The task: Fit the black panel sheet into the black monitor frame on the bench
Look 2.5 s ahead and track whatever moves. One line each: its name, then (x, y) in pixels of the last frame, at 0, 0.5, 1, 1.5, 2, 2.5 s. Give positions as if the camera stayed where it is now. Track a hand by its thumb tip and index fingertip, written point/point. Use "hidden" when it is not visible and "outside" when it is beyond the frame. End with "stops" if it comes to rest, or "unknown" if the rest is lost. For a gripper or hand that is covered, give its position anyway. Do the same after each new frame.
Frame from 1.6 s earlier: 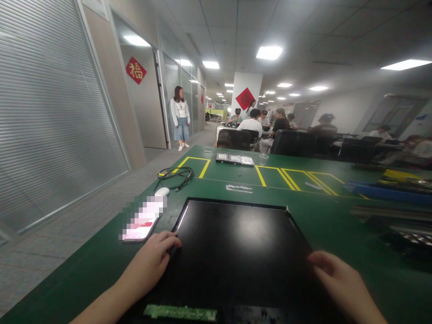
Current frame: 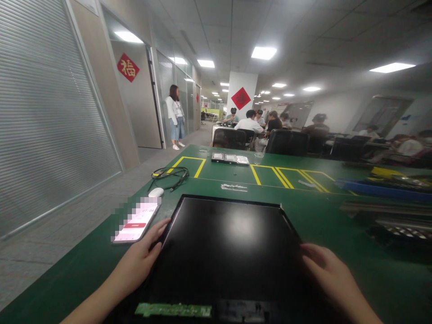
left hand: (163, 239)/(170, 219) (166, 233)/(166, 221) (174, 237)/(171, 223) (170, 232)/(173, 224) (173, 235)/(173, 223) (173, 234)/(172, 220)

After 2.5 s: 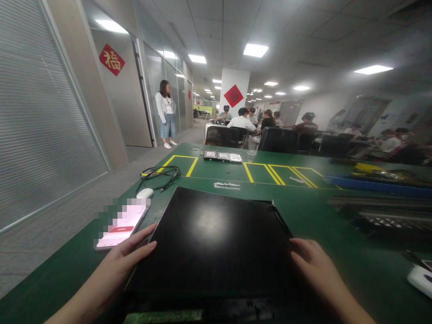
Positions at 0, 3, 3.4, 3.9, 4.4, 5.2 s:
black panel sheet: (217, 238) hidden (331, 228) (329, 227) (327, 226) (320, 222)
left hand: (159, 239)/(159, 223) (171, 282)/(182, 252) (172, 282)/(182, 251) (172, 281)/(182, 251) (170, 282)/(181, 251) (168, 277)/(181, 250)

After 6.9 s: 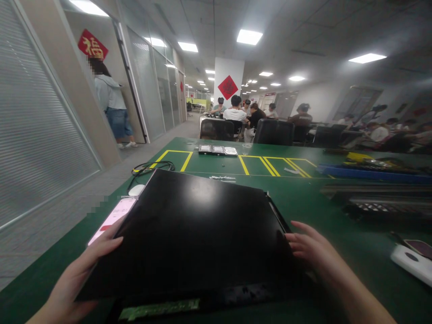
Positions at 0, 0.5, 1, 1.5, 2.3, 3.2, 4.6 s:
black panel sheet: (199, 229) (206, 231) (211, 231) stops
right hand: (291, 233)/(291, 223) (294, 232)/(294, 222) (293, 232)/(292, 223) (293, 233)/(291, 224) (290, 234)/(288, 228) (288, 236)/(286, 234) (288, 237)/(285, 236)

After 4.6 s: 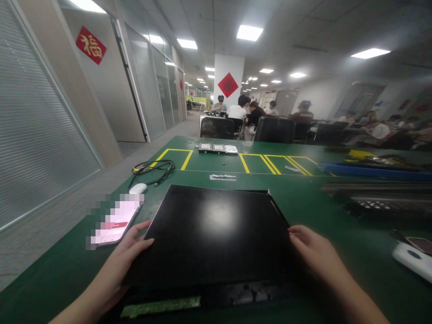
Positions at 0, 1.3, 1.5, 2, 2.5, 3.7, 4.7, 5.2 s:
left hand: (160, 236)/(157, 219) (155, 234)/(155, 220) (153, 234)/(153, 222) (155, 239)/(157, 230) (155, 241)/(157, 233) (158, 259)/(163, 234) (144, 291)/(173, 271) (143, 290)/(172, 273)

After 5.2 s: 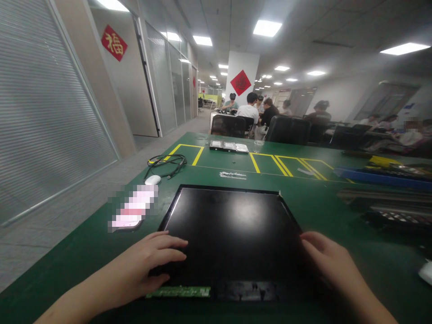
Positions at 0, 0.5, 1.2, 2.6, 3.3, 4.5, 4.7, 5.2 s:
left hand: (160, 274)/(187, 262) (167, 235)/(170, 223) (160, 234)/(170, 223) (159, 233)/(171, 218) (161, 231)/(167, 215) (166, 222)/(168, 211) stops
right hand: (303, 239)/(299, 241) (304, 240)/(300, 240) (304, 239)/(299, 239) (304, 242)/(299, 239) (303, 240)/(300, 240) (305, 239)/(303, 233) stops

